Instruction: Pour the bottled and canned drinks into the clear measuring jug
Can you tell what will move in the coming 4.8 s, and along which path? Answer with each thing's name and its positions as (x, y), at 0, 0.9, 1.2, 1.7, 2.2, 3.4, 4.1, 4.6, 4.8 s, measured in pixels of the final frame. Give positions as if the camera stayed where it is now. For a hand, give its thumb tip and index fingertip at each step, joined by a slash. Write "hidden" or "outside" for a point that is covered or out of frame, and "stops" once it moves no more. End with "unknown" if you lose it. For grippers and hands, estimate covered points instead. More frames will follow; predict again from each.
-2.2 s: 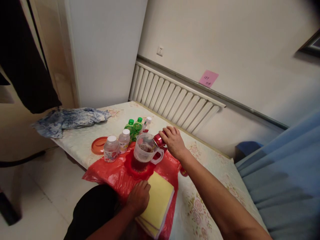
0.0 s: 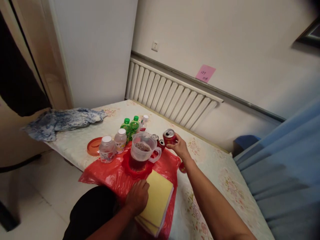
red drink can: (170, 138) (167, 154) stops
red drink can: (183, 167) (183, 167) (183, 167) (183, 165) (179, 157) (159, 137) stops
right hand: (167, 144)/(169, 134) (169, 161)/(172, 155) (188, 174)/(192, 170) (183, 168)/(187, 162) (178, 161)/(183, 151) (162, 136)/(158, 130) (160, 136)/(155, 130) stops

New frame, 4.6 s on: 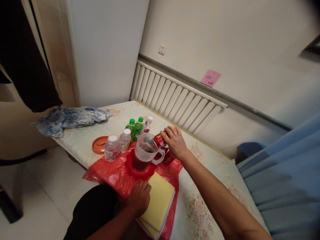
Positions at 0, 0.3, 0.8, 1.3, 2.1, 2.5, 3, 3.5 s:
red drink can: (161, 139) (160, 139) (160, 140) (161, 141) (176, 165) (173, 166) stops
left hand: (147, 193)/(150, 192) (147, 193)/(150, 192) (147, 193)/(150, 192) (147, 193)/(150, 192) (147, 192)/(151, 191) (147, 191)/(151, 190) (148, 191)/(151, 189) (164, 189)/(162, 193)
right hand: (165, 139)/(160, 133) (165, 138)/(160, 133) (165, 139)/(161, 133) (166, 144)/(163, 133) (172, 169)/(176, 163) (175, 174)/(179, 167) (187, 217)/(183, 217) (194, 215)/(190, 225)

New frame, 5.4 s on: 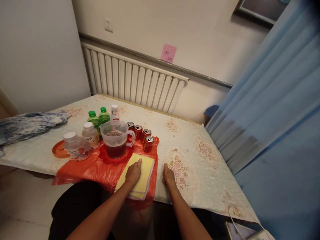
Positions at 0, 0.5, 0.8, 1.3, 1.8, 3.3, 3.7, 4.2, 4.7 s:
red drink can: (148, 144) (148, 144) (148, 144) (148, 144) (148, 144) (139, 157) stops
left hand: (140, 160)/(141, 167) (140, 160)/(141, 168) (140, 161)/(142, 169) (139, 160)/(140, 170) (141, 166)/(141, 167) (137, 165)/(136, 151) (136, 165)/(136, 150) (135, 165)/(137, 150) (129, 162)/(138, 151)

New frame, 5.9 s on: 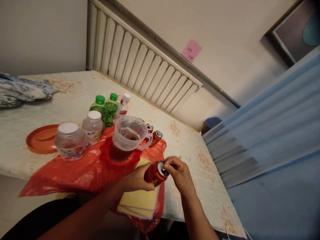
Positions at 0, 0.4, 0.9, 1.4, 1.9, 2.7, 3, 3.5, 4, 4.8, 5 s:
red drink can: (157, 173) (158, 174) (157, 165) (157, 163) (156, 163) (156, 168) (156, 169) (153, 172) (150, 175) (145, 166) (139, 152)
clear plastic measuring jug: (126, 139) (126, 139) (126, 139) (126, 139) (126, 139) (126, 139) (126, 139) (126, 139) (126, 139) (159, 127) (171, 134)
left hand: (152, 188)/(160, 168) (152, 183)/(160, 167) (153, 176)/(155, 159) (151, 171)/(153, 156) (152, 172)/(153, 155) (154, 179)/(157, 160) (154, 182)/(156, 160) (149, 186)/(154, 163) (145, 193)/(151, 165) (141, 182)/(147, 156) (137, 165)/(139, 143)
right hand: (165, 165)/(165, 167) (170, 160)/(170, 163) (162, 167)/(165, 152) (161, 168)/(167, 153) (157, 168)/(163, 153) (166, 162)/(166, 161) (164, 163)/(164, 163) (158, 141)/(157, 140) (145, 134)/(147, 142) (184, 116)/(189, 127) (194, 122)/(199, 133)

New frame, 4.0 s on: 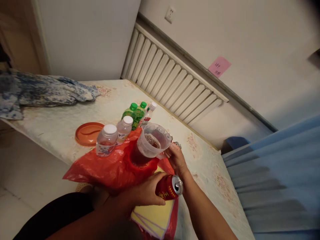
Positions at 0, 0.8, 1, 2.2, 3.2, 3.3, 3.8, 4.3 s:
red drink can: (169, 187) (166, 177) (162, 161) (158, 154) stops
clear plastic measuring jug: (150, 145) (187, 139) (198, 149) (190, 171) stops
left hand: (163, 206)/(171, 177) (161, 193)/(168, 166) (158, 173)/(162, 152) (155, 165)/(155, 146) stops
right hand: (169, 144)/(170, 152) (217, 133)/(220, 146) (227, 141)/(232, 155) (211, 158)/(218, 171) (207, 158)/(215, 169) stops

